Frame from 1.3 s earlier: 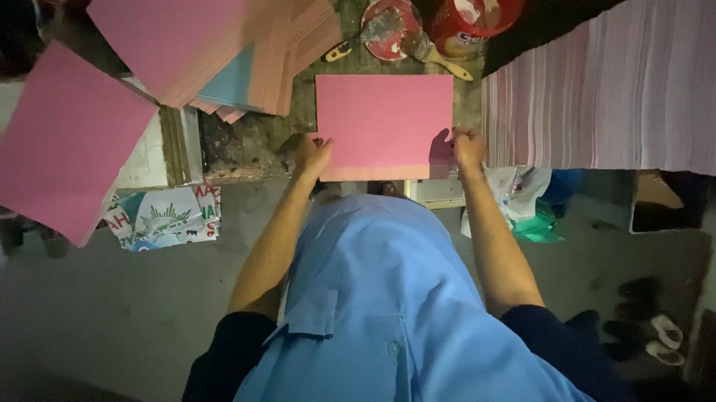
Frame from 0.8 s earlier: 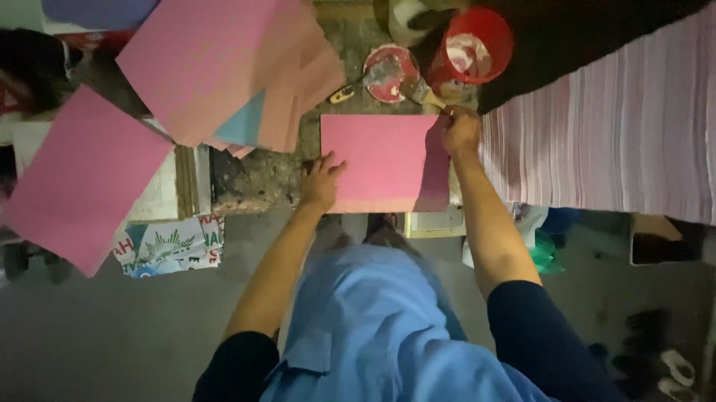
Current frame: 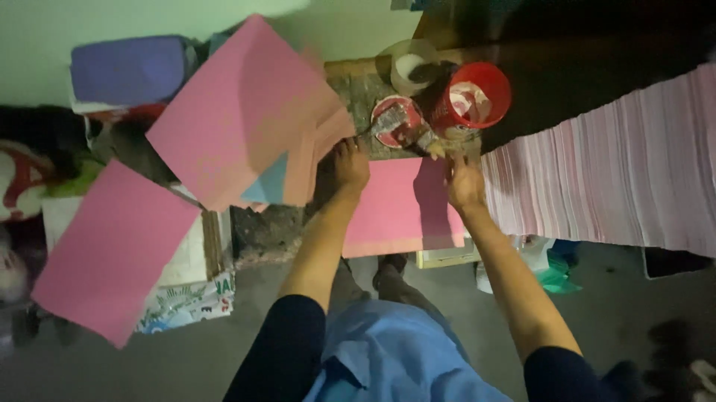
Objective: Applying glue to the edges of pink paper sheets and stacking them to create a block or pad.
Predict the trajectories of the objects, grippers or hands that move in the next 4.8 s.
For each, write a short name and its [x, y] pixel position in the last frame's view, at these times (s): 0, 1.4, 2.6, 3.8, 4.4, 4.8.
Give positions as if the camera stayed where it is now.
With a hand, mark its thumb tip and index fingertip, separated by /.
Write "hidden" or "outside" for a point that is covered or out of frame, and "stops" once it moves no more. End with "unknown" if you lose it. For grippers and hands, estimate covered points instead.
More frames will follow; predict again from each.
glue brush with yellow handle: [432, 145] [407, 127] [414, 127] [411, 127] stops
left hand: [361, 153]/[356, 140] [367, 154]/[362, 143] [371, 143]/[366, 151] [365, 144]/[364, 156] [371, 146]/[363, 153] [368, 136]/[365, 138]
right hand: [446, 174]/[448, 156] [413, 141]/[420, 133] [423, 126]/[423, 138] [418, 137]/[410, 134] [413, 126]/[415, 134] [415, 136]/[415, 141]

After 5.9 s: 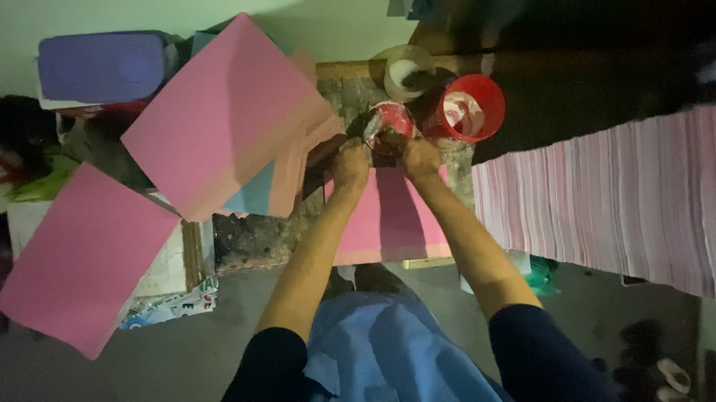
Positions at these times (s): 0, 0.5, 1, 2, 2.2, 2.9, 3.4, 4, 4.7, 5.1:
glue brush with yellow handle: [403, 143] [396, 134] [381, 105] [395, 107] [398, 113] [409, 133] [403, 137] [400, 126] [382, 104] [398, 123]
metal scraper with yellow and black handle: [368, 138] [366, 139] [363, 136] [365, 129] [360, 127] [364, 132] [362, 132] [365, 132] [354, 127] [351, 128]
right hand: [412, 143]/[412, 154] [403, 142]/[407, 141] [383, 122]/[389, 114] [402, 114]/[400, 120] [376, 107]/[376, 113] [409, 131]/[416, 138] [413, 145]/[413, 153] [408, 130]/[409, 137] [392, 118]/[382, 114] [408, 126]/[408, 131]

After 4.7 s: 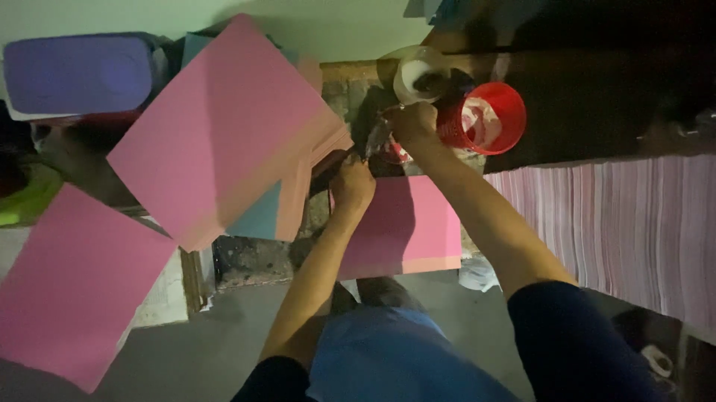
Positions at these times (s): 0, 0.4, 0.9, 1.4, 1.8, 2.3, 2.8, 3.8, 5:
glue brush with yellow handle: [393, 113] [410, 133] [421, 140] [412, 132] [401, 122] [419, 146] [437, 163] [369, 277] [365, 287]
metal scraper with yellow and black handle: [370, 151] [368, 151] [374, 147] [372, 148] [373, 149] [341, 164] stops
left hand: [366, 165]/[361, 169] [367, 167]/[360, 168] [375, 162]/[367, 160] [369, 164]/[363, 164] [367, 159]/[365, 162] [363, 168]/[352, 151] [364, 181]/[371, 161] [331, 256]/[348, 231] [336, 246]/[359, 215]
right hand: [404, 129]/[392, 123] [421, 138]/[421, 142] [428, 141]/[430, 152] [422, 143]/[426, 143] [411, 137]/[416, 136] [426, 152]/[429, 158] [439, 173]/[442, 188] [373, 274]/[371, 272] [382, 282]/[381, 280]

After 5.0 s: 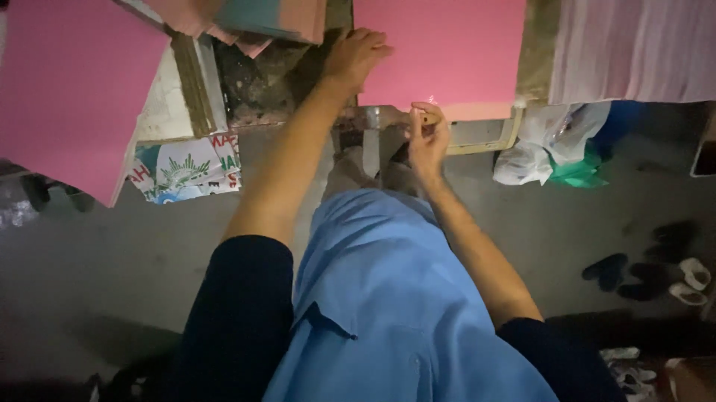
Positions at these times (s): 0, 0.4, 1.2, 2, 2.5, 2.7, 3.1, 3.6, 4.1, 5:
glue brush with yellow handle: [394, 116] [444, 117] [474, 114] [452, 118] [523, 117] [495, 108] [510, 110] [512, 112] [552, 112] [511, 118]
left hand: [362, 90]/[390, 47] [373, 62]/[390, 42] [353, 79]/[389, 54] [357, 77]/[388, 54] [367, 71]/[389, 53] [373, 96]/[450, 67] [401, 89]/[462, 84] [405, 80]/[463, 85] [405, 79]/[460, 85] [406, 88]/[462, 86]
right hand: [415, 110]/[414, 108] [451, 125]/[449, 113] [476, 138]/[479, 104] [475, 114]/[478, 109] [553, 117]/[551, 113] [521, 104]/[521, 98] [546, 112]/[546, 107] [505, 141]/[503, 128] [579, 116]/[582, 114] [540, 114]/[544, 109]

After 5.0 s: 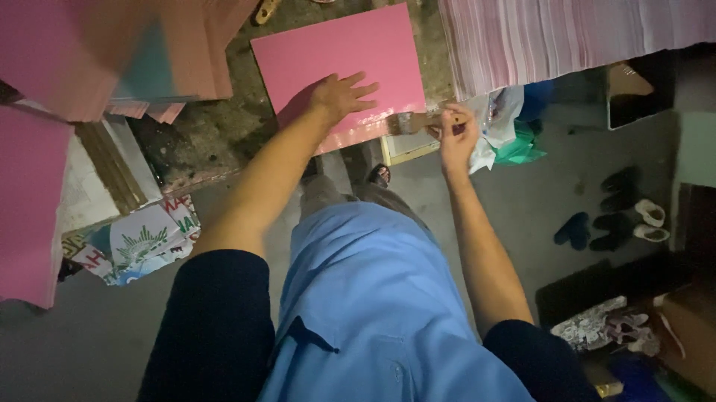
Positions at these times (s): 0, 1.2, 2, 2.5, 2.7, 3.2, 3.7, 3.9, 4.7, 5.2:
glue brush with yellow handle: [423, 122] [407, 124] [357, 131] [330, 141] [366, 131] [272, 156] [306, 130] [281, 146] [473, 96] outside
left hand: [327, 116]/[377, 102] [300, 117]/[356, 88] [285, 103]/[333, 96] [326, 90]/[318, 61] [278, 105]/[315, 82] [275, 120]/[311, 82] [278, 112]/[312, 82] [290, 100]/[313, 82] [289, 93]/[310, 80] [311, 123]/[312, 95]
right hand: [445, 113]/[448, 107] [430, 115]/[430, 111] [385, 118]/[387, 114] [361, 129]/[360, 126] [388, 125]/[387, 117] [306, 149]/[303, 148] [347, 146]/[339, 127] [308, 138]/[309, 135] [490, 92]/[493, 95] [429, 4]/[425, 9]

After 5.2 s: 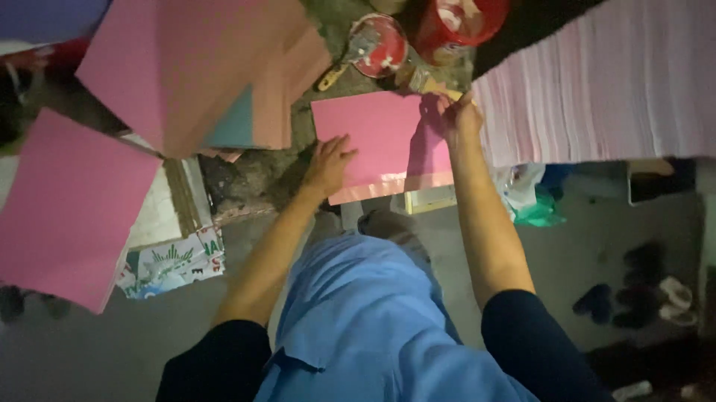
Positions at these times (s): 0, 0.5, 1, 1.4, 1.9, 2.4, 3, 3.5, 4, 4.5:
left hand: [352, 176]/[356, 152] [332, 212]/[344, 170] [339, 195]/[343, 174] [341, 198]/[343, 174] [343, 195]/[342, 185] [364, 200]/[365, 176] [397, 201]/[390, 182] [435, 196]/[441, 175] [448, 184]/[450, 159] [370, 194]/[355, 173]
right hand: [465, 90]/[461, 92] [438, 116]/[440, 110] [405, 188]/[404, 177] [388, 196]/[385, 186] [365, 198]/[361, 189] [444, 190]/[457, 179] [443, 188]/[452, 175] [456, 184]/[450, 176] [459, 184]/[452, 175] [462, 187]/[460, 179]

